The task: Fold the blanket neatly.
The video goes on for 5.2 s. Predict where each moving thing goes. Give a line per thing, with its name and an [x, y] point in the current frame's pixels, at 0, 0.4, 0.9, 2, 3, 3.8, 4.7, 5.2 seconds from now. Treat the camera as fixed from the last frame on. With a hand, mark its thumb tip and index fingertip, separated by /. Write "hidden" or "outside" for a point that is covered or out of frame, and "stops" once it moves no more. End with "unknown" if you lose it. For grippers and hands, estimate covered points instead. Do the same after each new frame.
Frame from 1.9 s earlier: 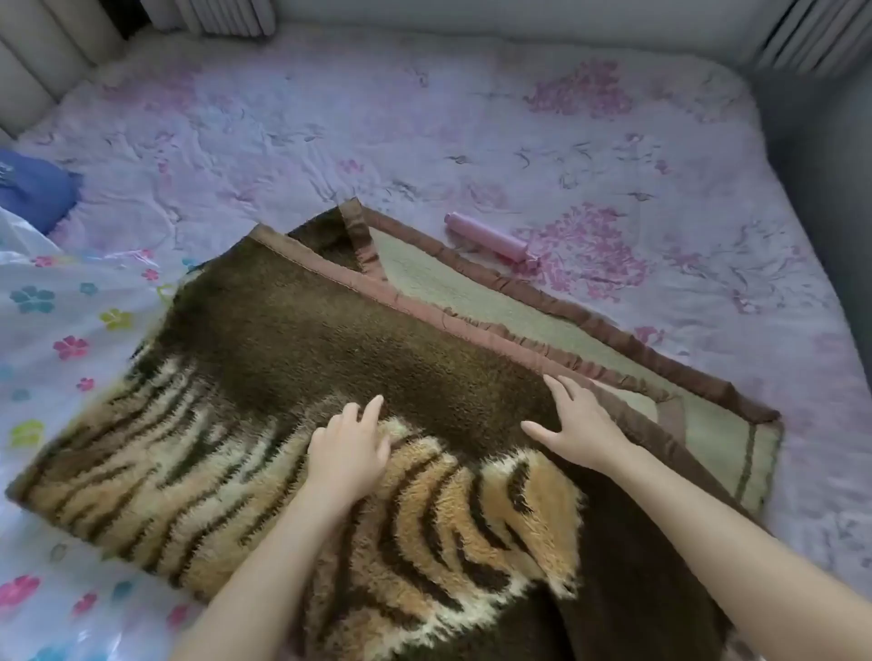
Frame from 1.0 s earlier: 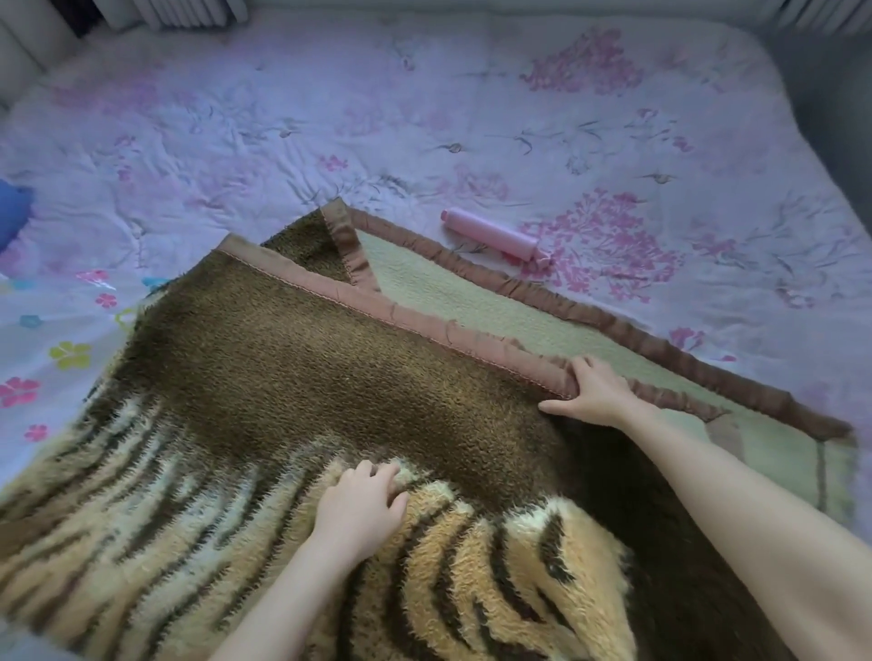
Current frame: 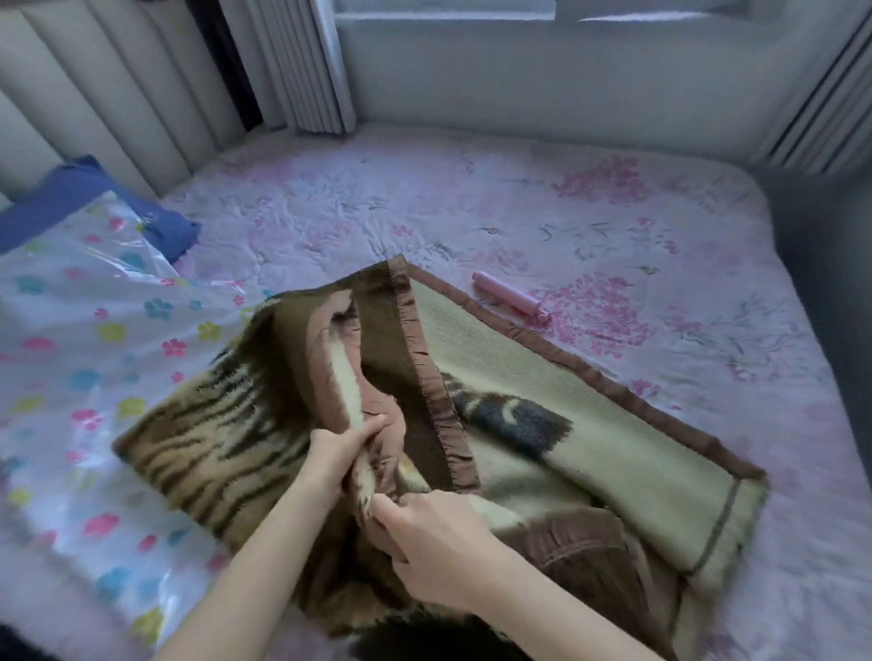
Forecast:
brown tiger-print blanket: [450, 457] [402, 510] [351, 508] [308, 565] [410, 426] [445, 375] [409, 317] [423, 329]
left hand: [398, 414]/[358, 437] [204, 602]/[195, 589] [290, 494]/[239, 464] [17, 583]/[10, 567] [407, 379]/[440, 372] [446, 317]/[435, 295] [367, 212]/[376, 211] [408, 261]/[413, 256]
right hand: [399, 535]/[388, 518] outside/[358, 627] outside outside [489, 433]/[483, 432] [555, 376]/[556, 365] [542, 361]/[540, 350] [532, 340]/[544, 340]

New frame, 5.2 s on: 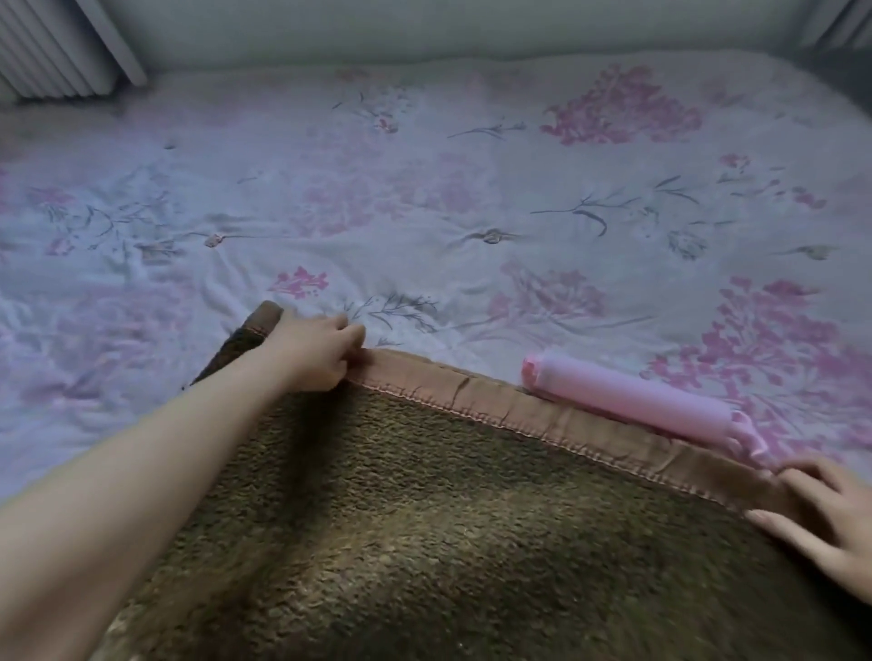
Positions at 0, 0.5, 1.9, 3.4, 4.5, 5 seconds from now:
brown tiger-print blanket: [456, 552] outside outside hidden hidden hidden
left hand: [347, 359]/[354, 342] [257, 351]/[288, 336] outside unknown
right hand: [759, 517]/[771, 499] outside unknown

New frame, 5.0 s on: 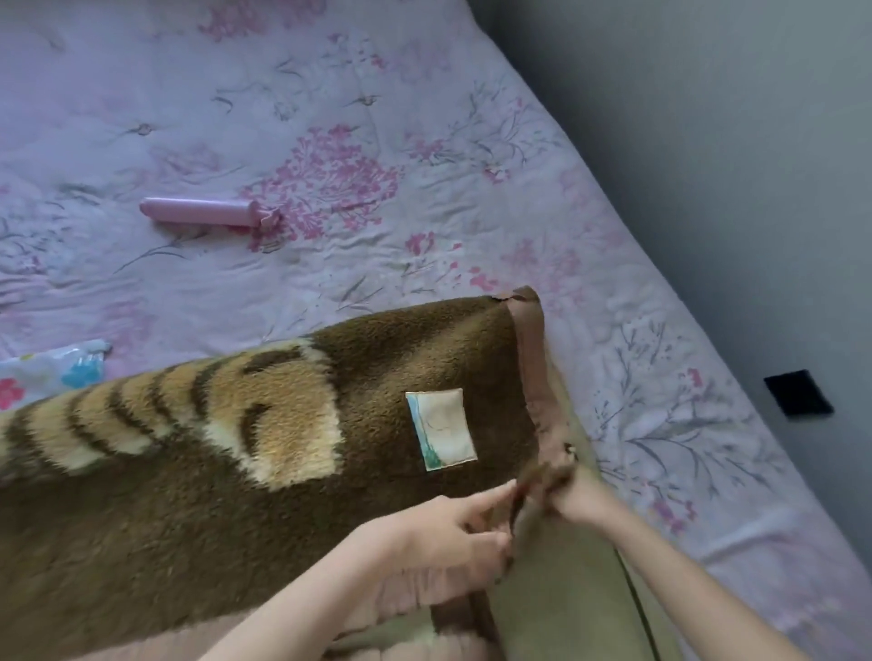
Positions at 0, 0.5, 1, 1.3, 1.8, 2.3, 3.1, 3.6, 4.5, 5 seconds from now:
brown tiger-print blanket: [300, 518] [349, 489] [364, 449] [359, 447] [330, 499] [326, 419] [323, 391] [257, 461] [174, 508] outside
left hand: [506, 533]/[519, 497] [349, 357]/[323, 329] [349, 347]/[317, 341] [344, 298]/[297, 321] [294, 385]/[256, 350] [241, 302]/[190, 286] [311, 367]/[298, 357] [242, 562]/[219, 556] outside outside
right hand: [536, 483]/[526, 493] [487, 303]/[528, 291] [528, 269]/[530, 280] [521, 328]/[521, 318] [510, 356]/[553, 335] [547, 232]/[571, 218] [463, 355]/[465, 311] [366, 563]/[394, 457] [152, 639]/[190, 501] outside

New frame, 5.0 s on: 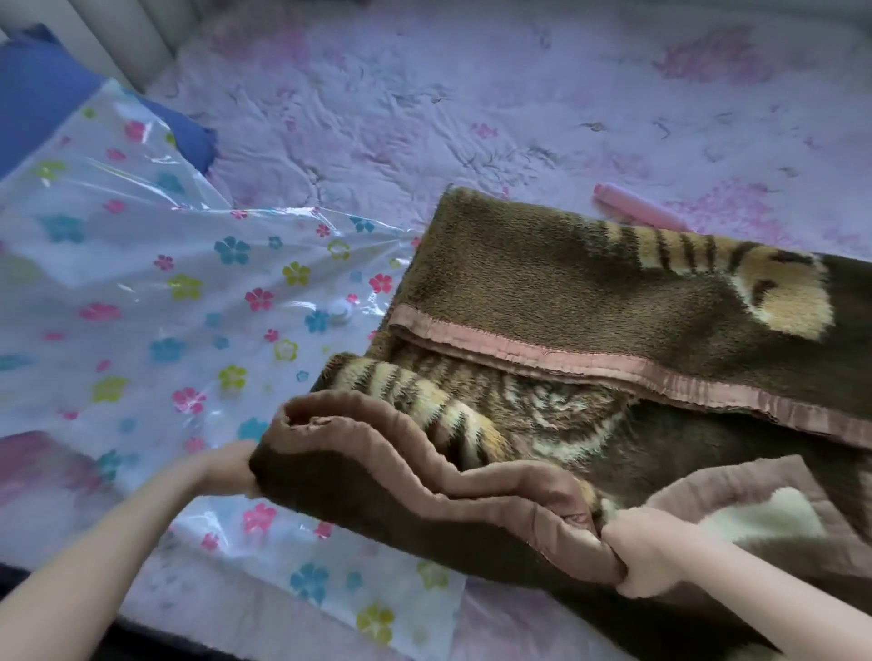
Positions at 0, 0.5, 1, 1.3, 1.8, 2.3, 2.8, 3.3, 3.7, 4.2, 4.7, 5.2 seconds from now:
brown tiger-print blanket: [613, 436] [607, 471] [614, 540] [612, 505] [608, 411] [569, 386] [584, 405] [614, 450] [642, 439] [731, 449] [802, 454] [779, 458]
left hand: [258, 496]/[264, 487] [331, 525]/[339, 519] [236, 618]/[243, 604] [303, 496]/[309, 490] [433, 345]/[392, 331] [397, 319]/[389, 326] [347, 357]/[349, 358] [423, 390]/[410, 401] [632, 433]/[624, 444] [785, 451]/[785, 456] [837, 462]/[851, 462] [859, 478]/[841, 486]
right hand: [621, 574]/[616, 549] [612, 608]/[602, 584] outside [607, 589]/[607, 602] [589, 402]/[609, 374] [639, 383]/[625, 351] [665, 431]/[647, 395] [652, 488]/[641, 449] [827, 511]/[835, 482] outside outside outside

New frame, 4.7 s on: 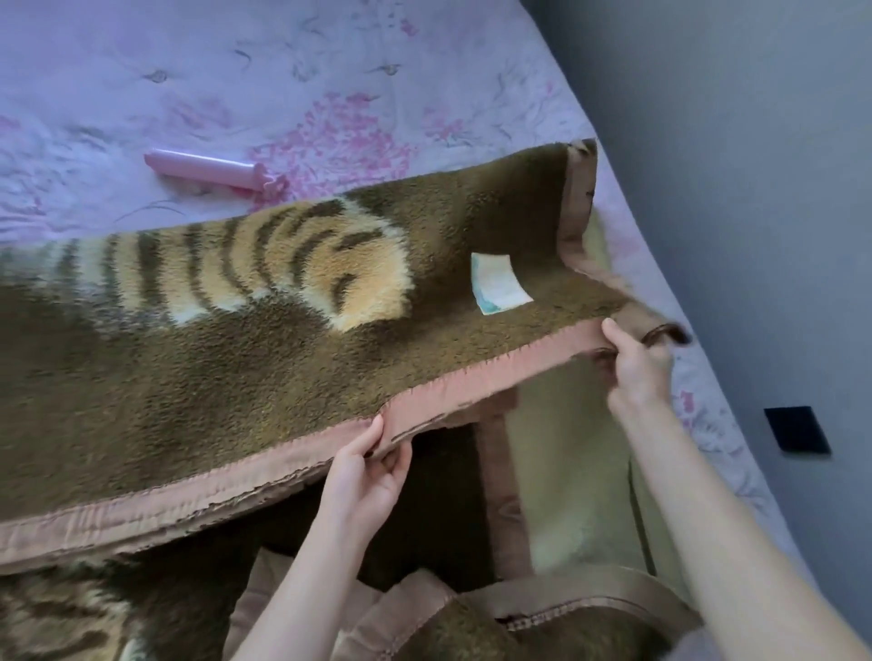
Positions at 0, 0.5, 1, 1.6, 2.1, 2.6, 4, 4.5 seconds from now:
brown tiger-print blanket: [334, 436] [363, 431] [398, 416] [413, 406] [412, 399] [382, 415] [1, 657] outside
left hand: [387, 421]/[395, 416] [436, 419]/[442, 426] [502, 433]/[509, 431] [556, 406]/[562, 404] [572, 419]/[581, 417] [528, 456]/[546, 477] outside outside
right hand: [601, 320]/[614, 316] [654, 397]/[645, 410] [655, 464]/[658, 447] [613, 380]/[639, 402] [607, 355]/[593, 379] [648, 415]/[666, 397] outside outside

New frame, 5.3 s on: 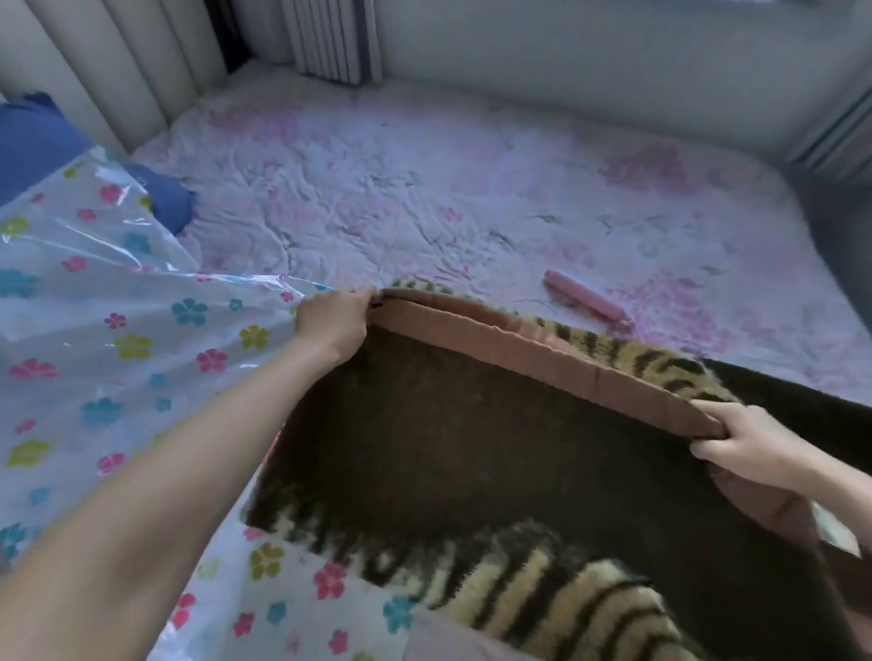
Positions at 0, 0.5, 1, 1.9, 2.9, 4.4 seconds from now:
brown tiger-print blanket: [586, 484] [529, 391] [524, 373] [645, 425] [707, 463] [746, 474]
left hand: [360, 302]/[371, 292] [396, 309]/[407, 286] [397, 275]/[401, 275] [650, 377]/[655, 372] [626, 354]/[633, 337] [729, 365]/[724, 328]
right hand: [694, 456]/[664, 425] [596, 362]/[594, 347] [597, 355]/[601, 338] [681, 419]/[682, 392] [766, 472]/[730, 416] outside

